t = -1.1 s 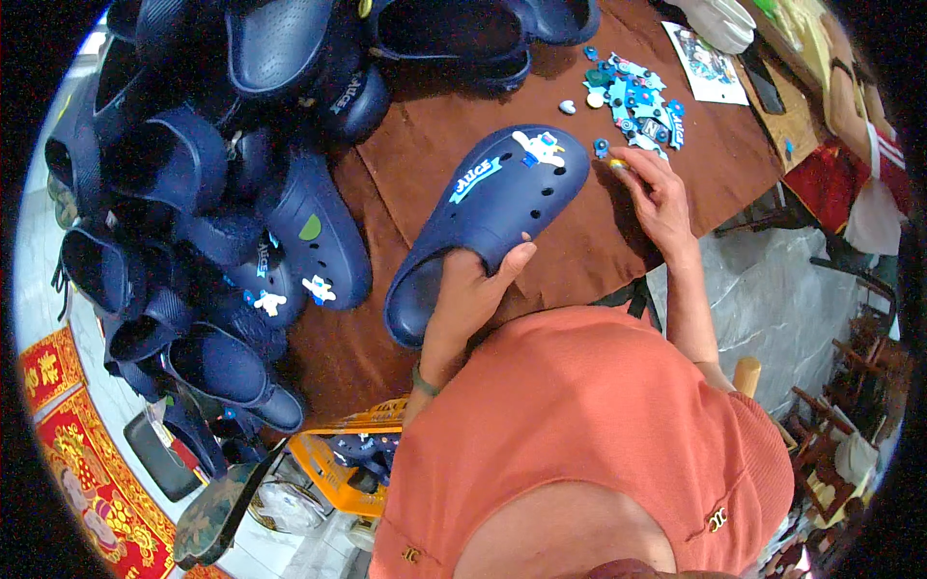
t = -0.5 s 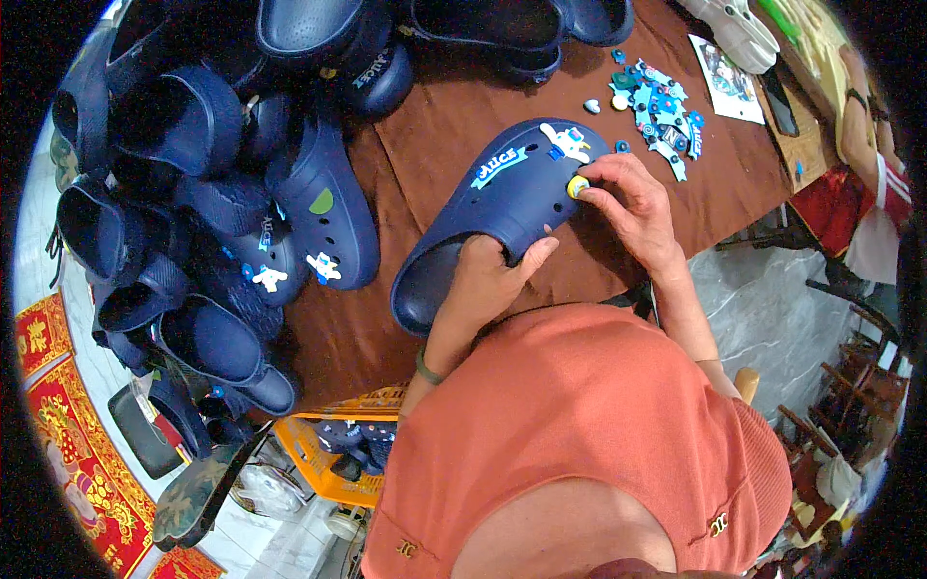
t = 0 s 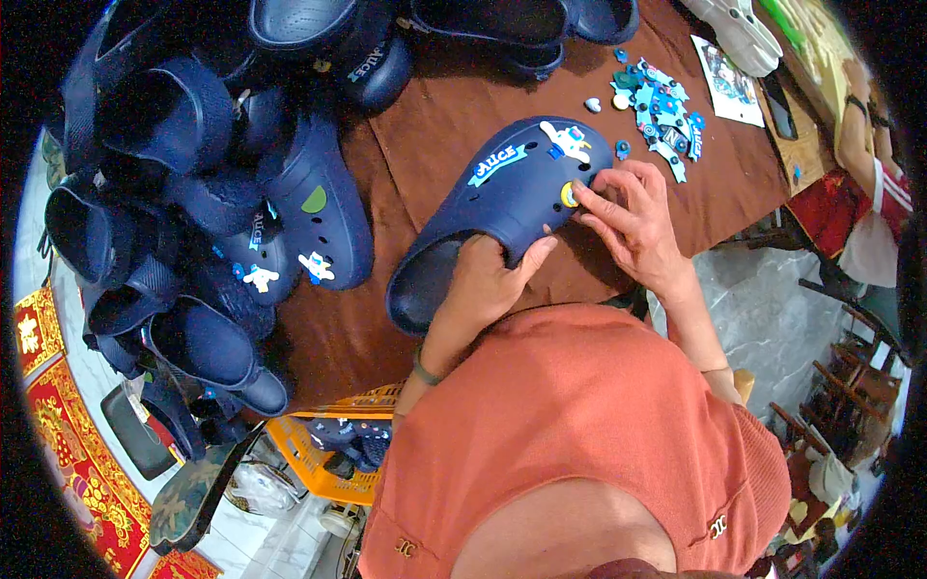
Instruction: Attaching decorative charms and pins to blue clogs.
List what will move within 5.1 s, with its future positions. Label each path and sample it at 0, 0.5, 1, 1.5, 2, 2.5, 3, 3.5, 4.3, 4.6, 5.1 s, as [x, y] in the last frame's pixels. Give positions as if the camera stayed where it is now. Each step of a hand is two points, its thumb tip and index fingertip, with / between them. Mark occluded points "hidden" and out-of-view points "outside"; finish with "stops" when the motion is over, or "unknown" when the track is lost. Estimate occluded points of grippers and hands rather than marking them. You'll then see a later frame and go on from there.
cream round charm: [621, 101] [621, 101] [621, 101] [621, 101] [598, 149] [564, 216] [548, 230] [544, 228] [549, 229] [542, 219] [541, 225]
left hand: [552, 242]/[541, 229] [550, 244]/[539, 232] [549, 243]/[540, 230] [548, 246]/[538, 233] [550, 243]/[538, 234] [543, 250]/[528, 224] [543, 247]/[531, 241] [546, 233]/[529, 236] [554, 231]/[523, 236] [542, 226]/[515, 216] [539, 231]/[518, 220]
right hand: [587, 218]/[580, 188] [571, 212]/[575, 190] [574, 211]/[574, 182] [634, 136]/[636, 121] [625, 108]/[627, 96] [561, 228]/[565, 212] [564, 244]/[549, 229] [569, 245]/[550, 233] [568, 233]/[564, 229] stops

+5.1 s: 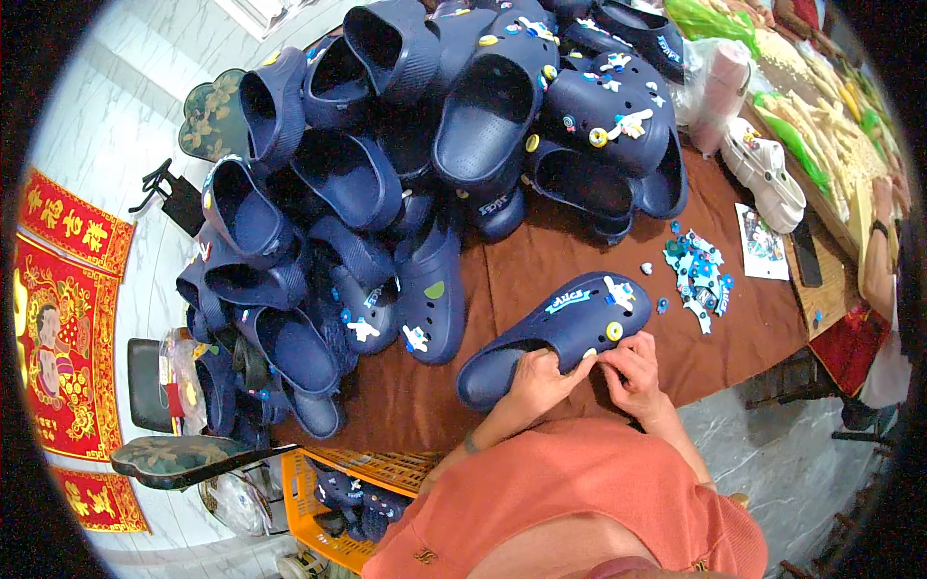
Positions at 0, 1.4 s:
cream round charm: [589, 355] [607, 344]
left hand: [587, 361]/[574, 351] [508, 354]/[492, 338]

